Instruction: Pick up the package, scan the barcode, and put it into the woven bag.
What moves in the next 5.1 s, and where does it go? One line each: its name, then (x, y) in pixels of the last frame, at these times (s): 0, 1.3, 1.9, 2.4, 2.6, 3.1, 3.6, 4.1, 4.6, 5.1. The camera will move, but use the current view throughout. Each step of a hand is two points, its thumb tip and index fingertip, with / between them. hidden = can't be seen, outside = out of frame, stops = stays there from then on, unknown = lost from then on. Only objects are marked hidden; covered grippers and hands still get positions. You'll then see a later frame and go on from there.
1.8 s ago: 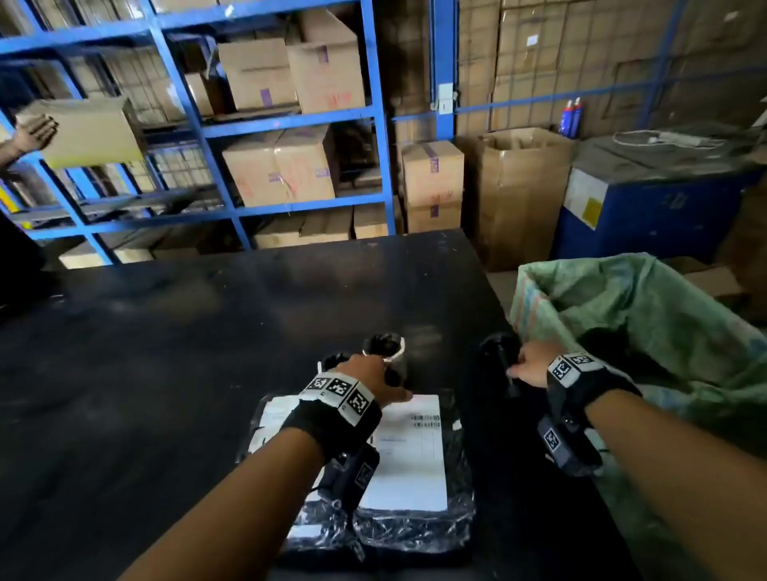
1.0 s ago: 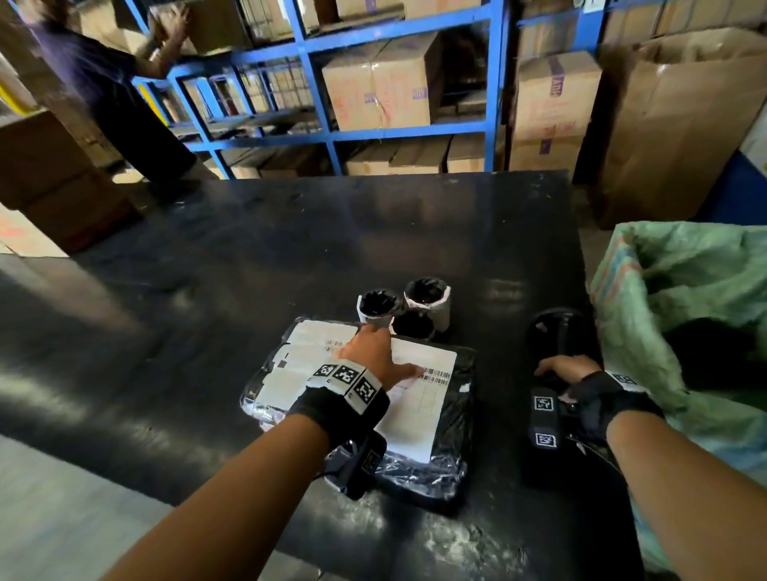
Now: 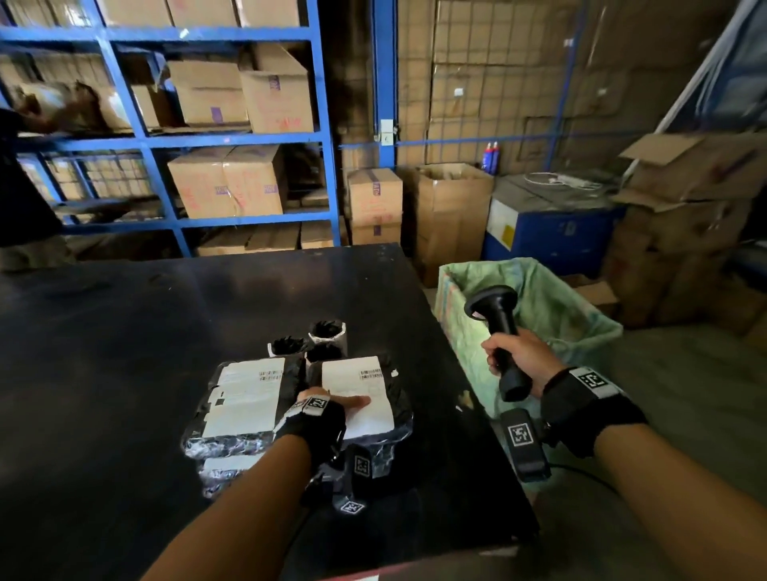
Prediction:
black handheld barcode scanner: (501, 333) (426, 211) (430, 217) (452, 258) (467, 355) (464, 453) (459, 457) stops
black plastic package with white label: (362, 399) (331, 239) (342, 237) (335, 254) (327, 295) (309, 358) (343, 346) (482, 238) (548, 230) (497, 328)
left hand: (370, 397)/(335, 396) (328, 240)/(301, 236) (341, 236)/(311, 233) (335, 251)/(308, 248) (326, 292)/(301, 289) (306, 360)/(290, 355) (338, 351)/(327, 343) (479, 240)/(456, 240) (521, 260)/(492, 270) (471, 310)/(449, 306)
right hand: (483, 347)/(494, 345) (402, 202)/(399, 216) (407, 211)/(408, 224) (432, 253)/(426, 256) (451, 352)/(451, 362) (448, 459)/(460, 475) (458, 404)/(472, 416) (521, 261)/(504, 267) (568, 222)/(571, 218) (492, 309)/(494, 313)

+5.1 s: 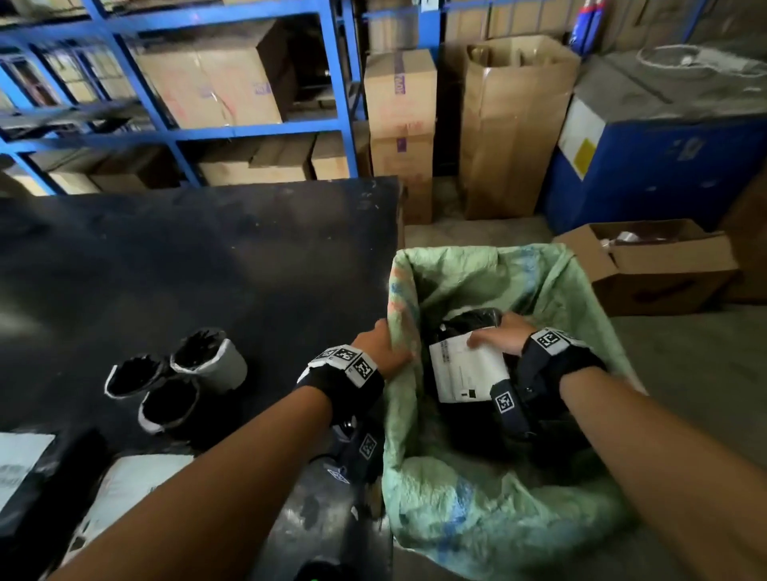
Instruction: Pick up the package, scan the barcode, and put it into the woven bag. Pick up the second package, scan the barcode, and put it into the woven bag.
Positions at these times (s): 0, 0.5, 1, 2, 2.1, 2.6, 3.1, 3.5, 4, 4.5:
black handheld barcode scanner: (324, 571) (324, 571) (324, 571) (324, 571) (324, 571) (324, 571) outside outside (313, 556) outside
black plastic package with white label: (472, 363) (465, 396) (471, 388) hidden hidden hidden hidden hidden hidden hidden
black plastic package with white label: (26, 485) (26, 485) (26, 485) (26, 485) (26, 485) (34, 482) (5, 499) (10, 494) outside outside
left hand: (412, 352)/(388, 329) (409, 344)/(398, 326) (408, 341)/(399, 323) (197, 412)/(190, 395) (135, 434)/(138, 415) outside outside outside outside outside
right hand: (461, 342)/(477, 334) (460, 370)/(479, 368) (473, 364)/(485, 365) (302, 402)/(315, 400) (280, 454)/(300, 455) outside outside outside outside outside

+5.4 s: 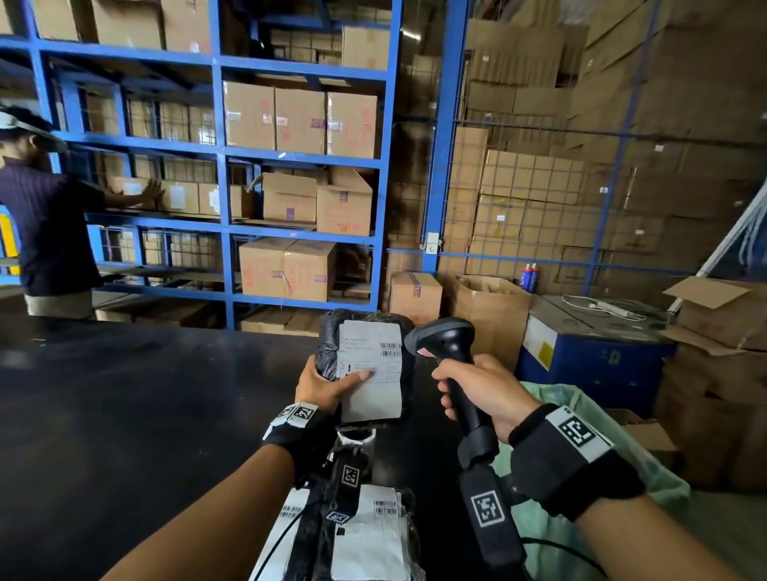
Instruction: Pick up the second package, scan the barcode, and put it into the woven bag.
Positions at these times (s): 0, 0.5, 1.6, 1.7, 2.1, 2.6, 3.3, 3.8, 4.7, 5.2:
black handheld barcode scanner: (457, 371) (468, 390) outside stops
black plastic package with white label: (367, 369) (359, 372) (408, 416) (440, 402) (562, 375) (587, 407) (565, 523) (569, 545) (573, 536) hidden
left hand: (374, 372)/(341, 358) (364, 372)/(333, 364) (399, 417)/(388, 408) (432, 401)/(419, 396) (554, 386)/(538, 379) (524, 424)/(493, 409) (504, 440)/(490, 420) (508, 444)/(494, 422) (507, 440)/(493, 428) (497, 429)/(481, 425)
right hand: (433, 373)/(438, 376) (446, 392)/(451, 397) (489, 481)/(506, 489) (507, 438)/(506, 450) (590, 393)/(587, 391) (580, 406)/(582, 395) (550, 520)/(546, 516) (565, 528)/(563, 529) (537, 468)/(538, 467) (528, 398)/(529, 397)

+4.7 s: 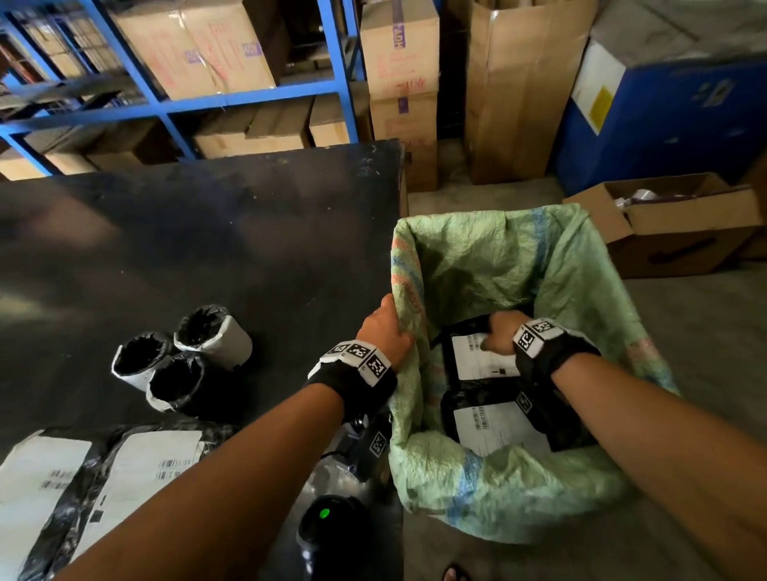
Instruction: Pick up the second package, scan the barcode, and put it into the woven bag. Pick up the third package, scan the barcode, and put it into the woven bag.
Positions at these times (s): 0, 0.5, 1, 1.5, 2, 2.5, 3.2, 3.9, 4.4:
black handheld barcode scanner: (328, 535) (328, 535) (328, 535) (347, 557) (344, 551) (303, 536) outside outside outside
black plastic package with white label: (146, 482) (146, 482) (146, 482) (116, 539) (145, 538) (127, 562) outside outside outside
left hand: (410, 329)/(398, 306) (346, 351)/(338, 331) (126, 474)/(123, 448) (143, 499)/(143, 447) (175, 516)/(164, 500) (163, 514)/(171, 488) outside/(15, 317) outside outside/(2, 329)
right hand: (476, 343)/(486, 333) (383, 308)/(406, 290) (301, 527)/(336, 522) (298, 575)/(339, 549) outside/(333, 579) outside outside outside outside

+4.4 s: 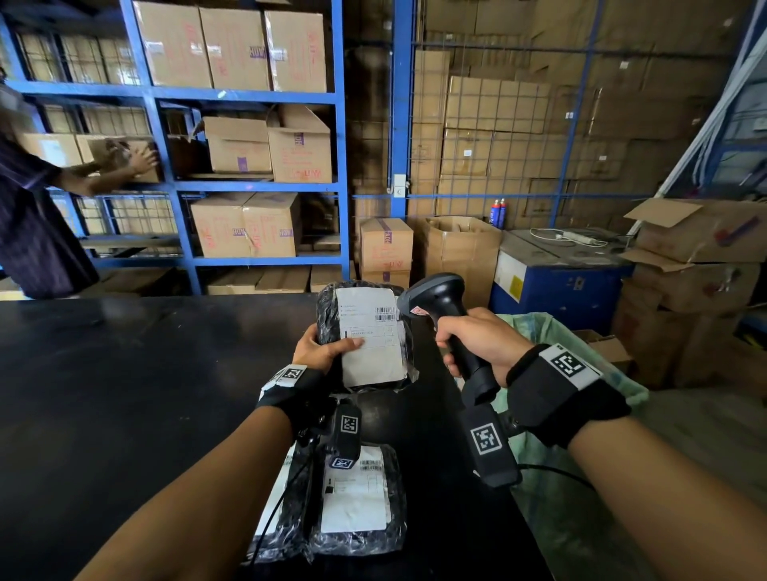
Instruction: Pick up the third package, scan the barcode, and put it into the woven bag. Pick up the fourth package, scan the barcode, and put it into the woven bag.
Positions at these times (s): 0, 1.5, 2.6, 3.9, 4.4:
black handheld barcode scanner: (454, 326) (471, 506) stops
black plastic package with white label: (368, 335) (449, 315) (510, 382) (512, 386) hidden
left hand: (362, 340)/(339, 324) (443, 325)/(424, 318) (481, 362)/(465, 352) (484, 356)/(468, 354) (431, 383)/(425, 393)
right hand: (439, 339)/(443, 338) (488, 357)/(487, 361) (505, 373)/(518, 374) (491, 351)/(494, 357) (466, 367)/(471, 372)

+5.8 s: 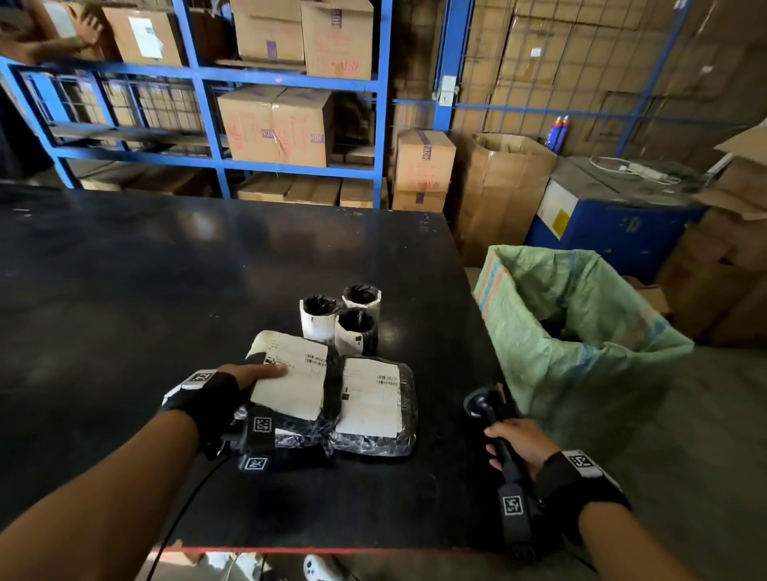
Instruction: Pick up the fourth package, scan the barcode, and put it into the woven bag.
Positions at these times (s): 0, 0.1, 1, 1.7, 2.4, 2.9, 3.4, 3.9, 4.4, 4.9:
black handheld barcode scanner: (496, 431) (504, 418) (568, 248) (553, 271) (481, 432) (471, 430) stops
black plastic package with white label: (291, 381) (296, 376) (449, 244) (444, 254) (328, 332) (392, 302) (548, 268) (605, 280) (553, 348) (554, 389)
left hand: (288, 376)/(279, 380) (291, 368)/(282, 370) (444, 246)/(432, 238) (440, 254)/(431, 248) (322, 327)/(312, 323) (385, 294)/(374, 295) (532, 283)/(527, 282) (531, 284)/(504, 277) (524, 298)/(507, 294) (523, 302)/(507, 296)
right hand: (487, 439)/(491, 440) (494, 429)/(497, 428) (544, 253)/(557, 252) (534, 276)/(546, 273) (472, 450)/(477, 456) (475, 336)/(484, 351) (587, 266)/(585, 261) (615, 259)/(625, 248) (550, 328)/(547, 324) (556, 365)/(557, 359)

